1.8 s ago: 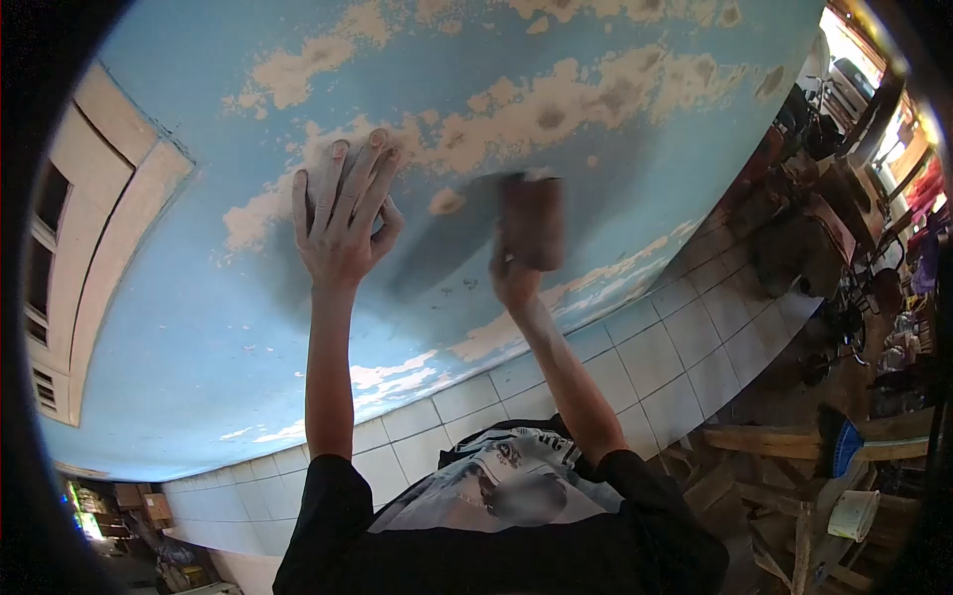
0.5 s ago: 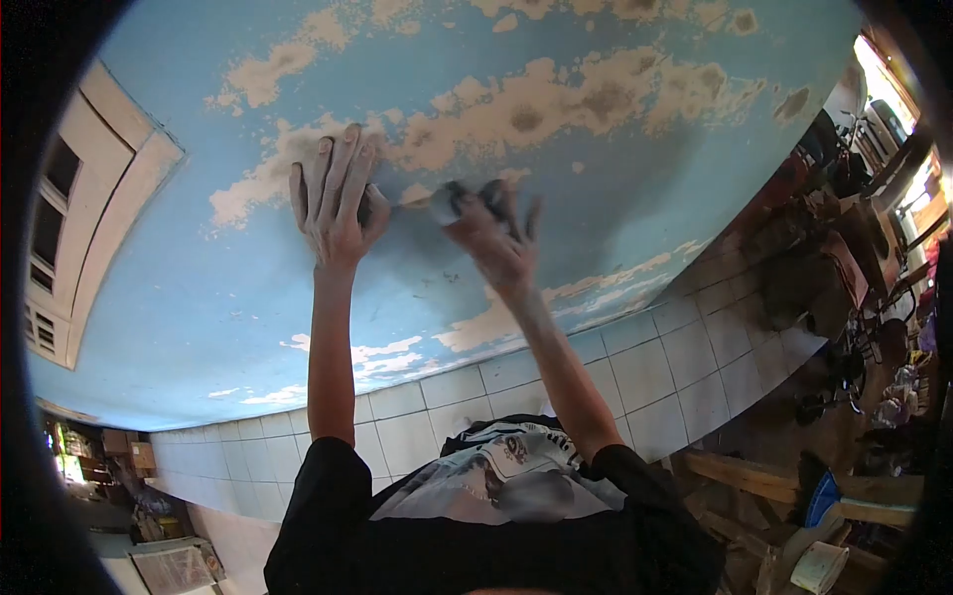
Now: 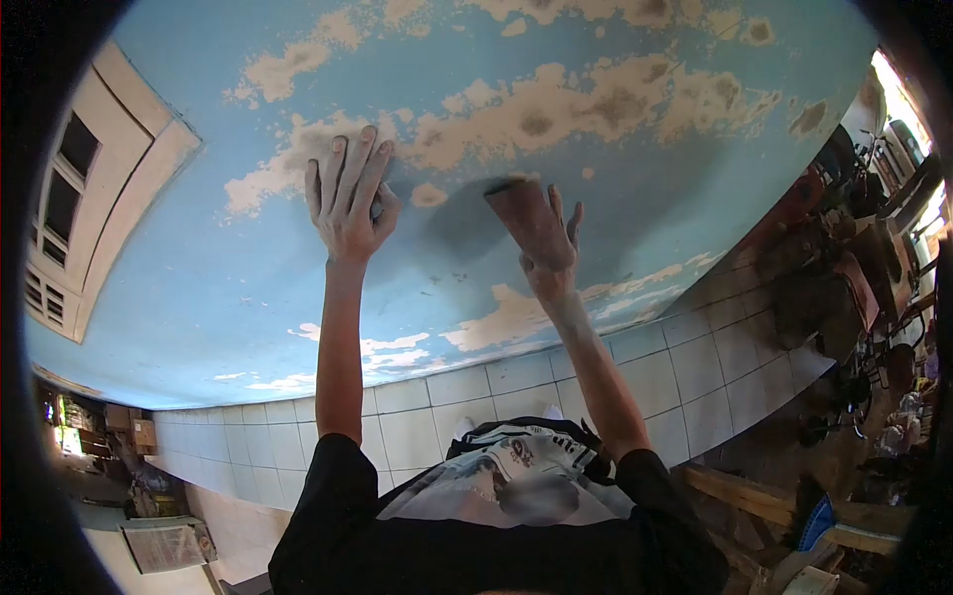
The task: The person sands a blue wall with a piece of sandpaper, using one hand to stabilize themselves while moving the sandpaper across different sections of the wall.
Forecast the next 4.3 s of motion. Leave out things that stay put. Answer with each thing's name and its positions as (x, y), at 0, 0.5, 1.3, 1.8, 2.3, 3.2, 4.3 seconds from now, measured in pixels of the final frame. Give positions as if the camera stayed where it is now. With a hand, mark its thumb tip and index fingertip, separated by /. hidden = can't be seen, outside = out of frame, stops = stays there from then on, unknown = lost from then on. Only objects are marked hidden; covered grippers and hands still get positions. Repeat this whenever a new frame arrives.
brown sandpaper sheet: (529, 223) (531, 225) (463, 224) (471, 244) (446, 231) (451, 237) (423, 226)
left hand: (372, 183)/(385, 144) (370, 184)/(385, 147) (374, 184)/(389, 149) (337, 197)/(351, 171) (339, 194)/(350, 175) (337, 195)/(348, 176) (308, 208)/(311, 181)
right hand: (525, 236)/(511, 205) (504, 217)/(495, 189) (466, 240)/(455, 199) (459, 245)/(450, 205) (438, 241)/(427, 210) (439, 234)/(425, 207) (428, 233)/(407, 210)

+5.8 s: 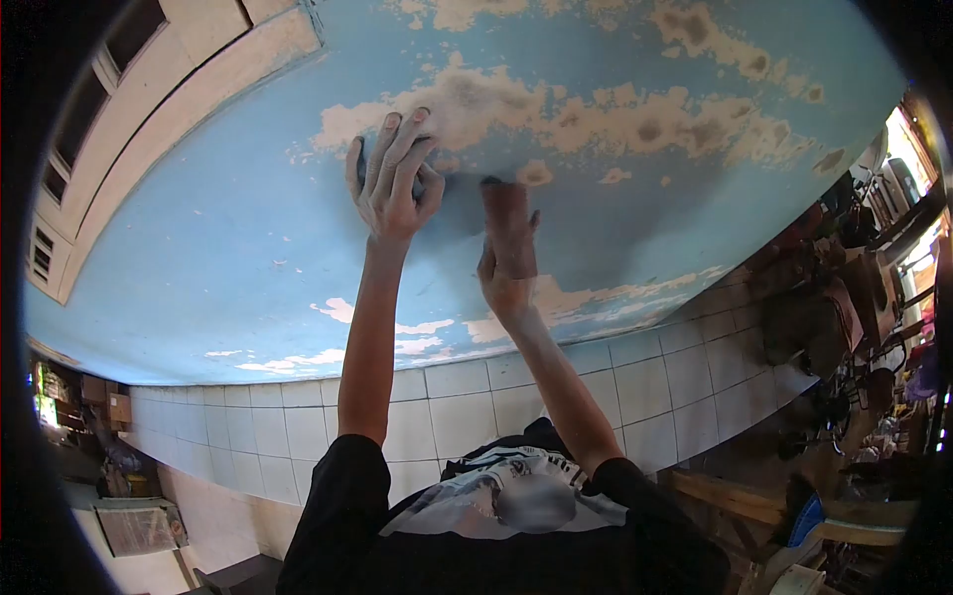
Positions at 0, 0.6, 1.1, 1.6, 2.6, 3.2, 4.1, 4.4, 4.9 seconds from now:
brown sandpaper sheet: (508, 228) (581, 217) (575, 199) (583, 197) (508, 205) (575, 204) (531, 192) (505, 214) (568, 193)
left hand: (410, 162)/(429, 144) (413, 163)/(430, 141) (314, 192)/(289, 154) (348, 184)/(337, 145) unknown
right hand: (511, 235)/(522, 204) (539, 214)/(551, 183) (561, 200)/(586, 175) (524, 196)/(537, 164) (521, 201)/(515, 182) (570, 197)/(604, 177) (507, 197)/(529, 157) (484, 215)/(504, 180) (486, 197)/(506, 166)

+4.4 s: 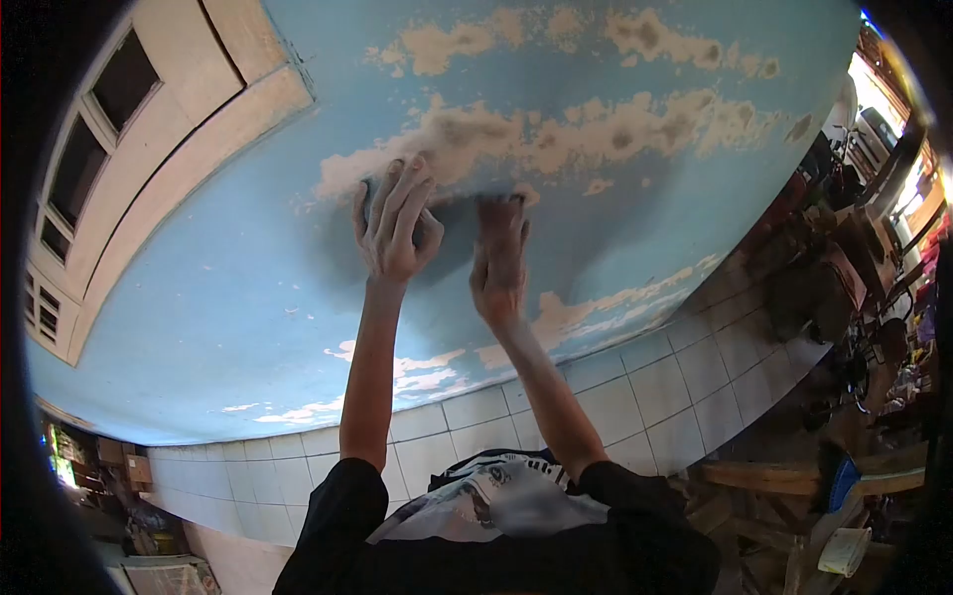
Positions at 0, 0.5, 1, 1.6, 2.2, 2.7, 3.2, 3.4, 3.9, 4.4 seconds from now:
brown sandpaper sheet: (500, 238) (555, 209) (544, 237) (542, 204) (588, 209) (591, 207) (538, 219) (573, 218) (559, 205) (548, 208)
left hand: (412, 206)/(422, 176) (372, 210)/(378, 183) (373, 208)/(376, 186) (372, 210)/(379, 188) (370, 209)/(379, 191) (371, 210)/(380, 191) (370, 209)/(381, 190) (370, 212)/(383, 187) (410, 210)/(413, 167) (414, 209)/(416, 169)
right hand: (481, 242)/(494, 206) (480, 224)/(495, 193) (523, 228)/(523, 211) (511, 216)/(519, 182) (533, 223)/(534, 201) (537, 214)/(548, 187) (515, 235)/(527, 195) (552, 216)/(541, 179) (560, 216)/(541, 187) (554, 216)/(536, 192)

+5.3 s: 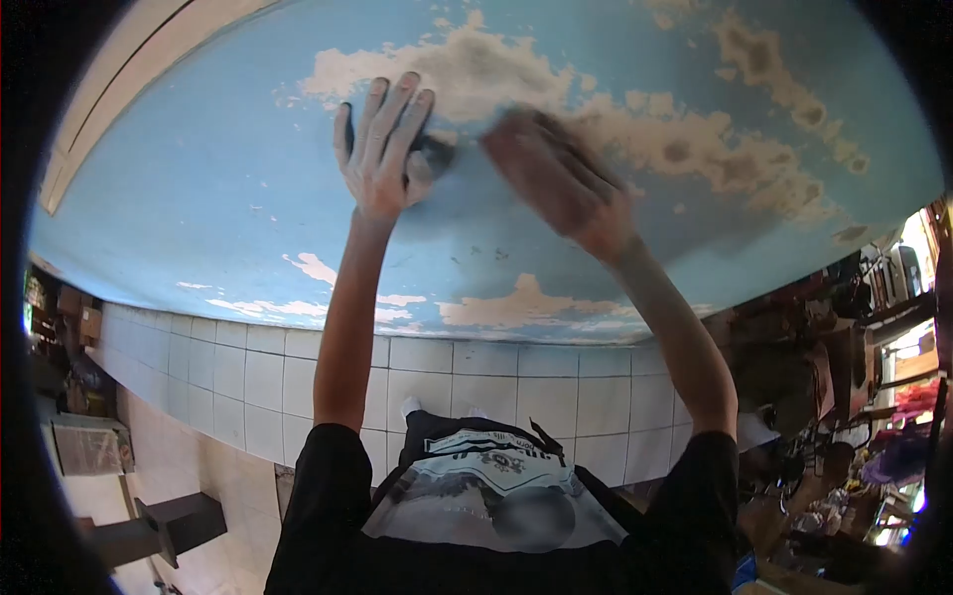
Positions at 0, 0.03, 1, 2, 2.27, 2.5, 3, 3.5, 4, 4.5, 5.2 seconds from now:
brown sandpaper sheet: (538, 168) (527, 168) (551, 176) (590, 199) (579, 187) (581, 192) (554, 187) (543, 187) (563, 195) (569, 201) (542, 194)
right hand: (543, 186)/(529, 157) (546, 187)/(532, 157) (559, 191)/(539, 158) (573, 186)/(563, 159) (581, 189)/(560, 161) (590, 198)/(569, 169) (576, 193)/(552, 161) (565, 196)/(540, 164) (565, 196)/(537, 165) (565, 206)/(540, 175) (530, 194)/(525, 160)

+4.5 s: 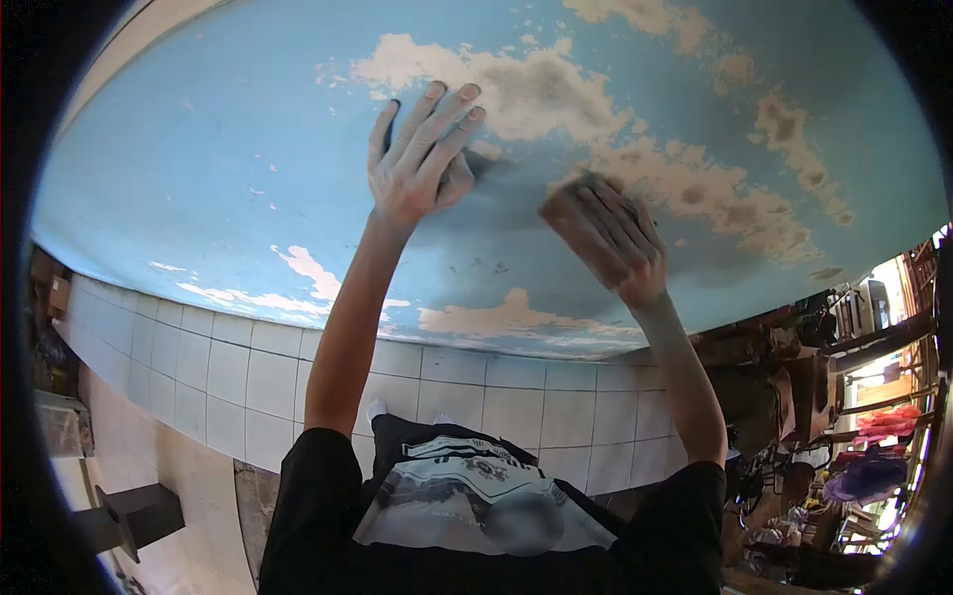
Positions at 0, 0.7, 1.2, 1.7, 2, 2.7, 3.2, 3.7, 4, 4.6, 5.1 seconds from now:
brown sandpaper sheet: (590, 228) (566, 219) (547, 249) (606, 217) (553, 209) (511, 218) (591, 235) (602, 206) (625, 201) (575, 212) (520, 210)
left hand: (439, 147)/(477, 116) (446, 146)/(477, 114) (458, 152)/(481, 109) (454, 152)/(480, 110) (454, 153)/(480, 110) (450, 151)/(477, 110) (433, 168)/(451, 119) (398, 172)/(396, 119) (364, 169)/(354, 117) (358, 158)/(358, 106) (403, 138)/(431, 100)
right hand: (582, 231)/(568, 200) (553, 217)/(557, 185) (538, 246)/(538, 216) (579, 224)/(577, 195) (546, 219)/(561, 192) (496, 231)/(502, 189) (568, 237)/(609, 210) (568, 204)/(608, 175) (581, 202)/(618, 180) (532, 206)/(553, 171) (509, 215)/(516, 169)

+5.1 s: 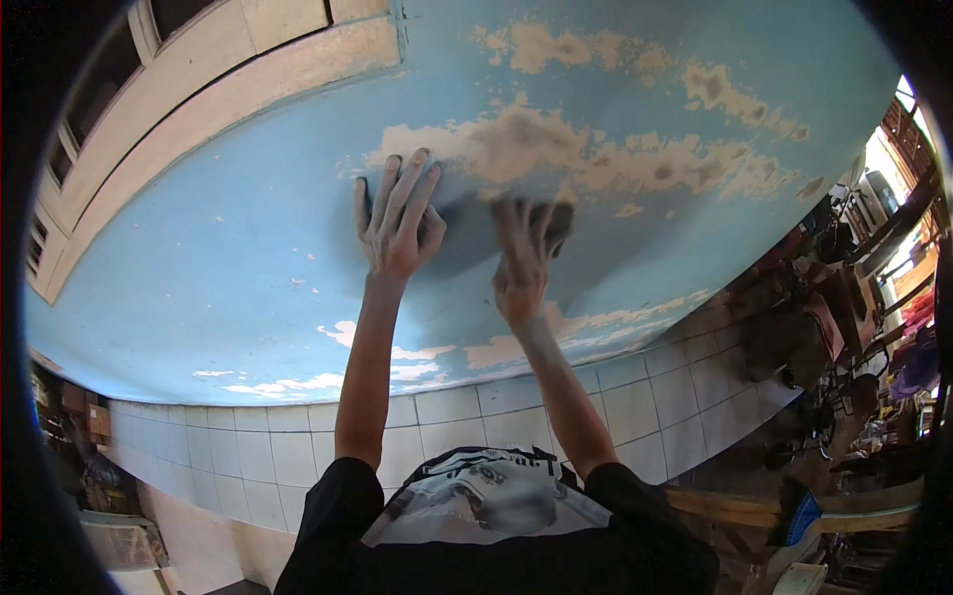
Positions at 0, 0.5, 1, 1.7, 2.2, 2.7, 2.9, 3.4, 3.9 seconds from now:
brown sandpaper sheet: (529, 234) (521, 234) (512, 249) (526, 223) (544, 229) (544, 231) (540, 248) (535, 237) (526, 229)
right hand: (521, 240)/(515, 202) (510, 246)/(500, 217) (508, 257)/(493, 222) (515, 247)/(511, 205) (516, 248)/(528, 209) (522, 248)/(526, 205) (521, 248)/(521, 211) (508, 234)/(510, 200) (511, 255)/(505, 213)

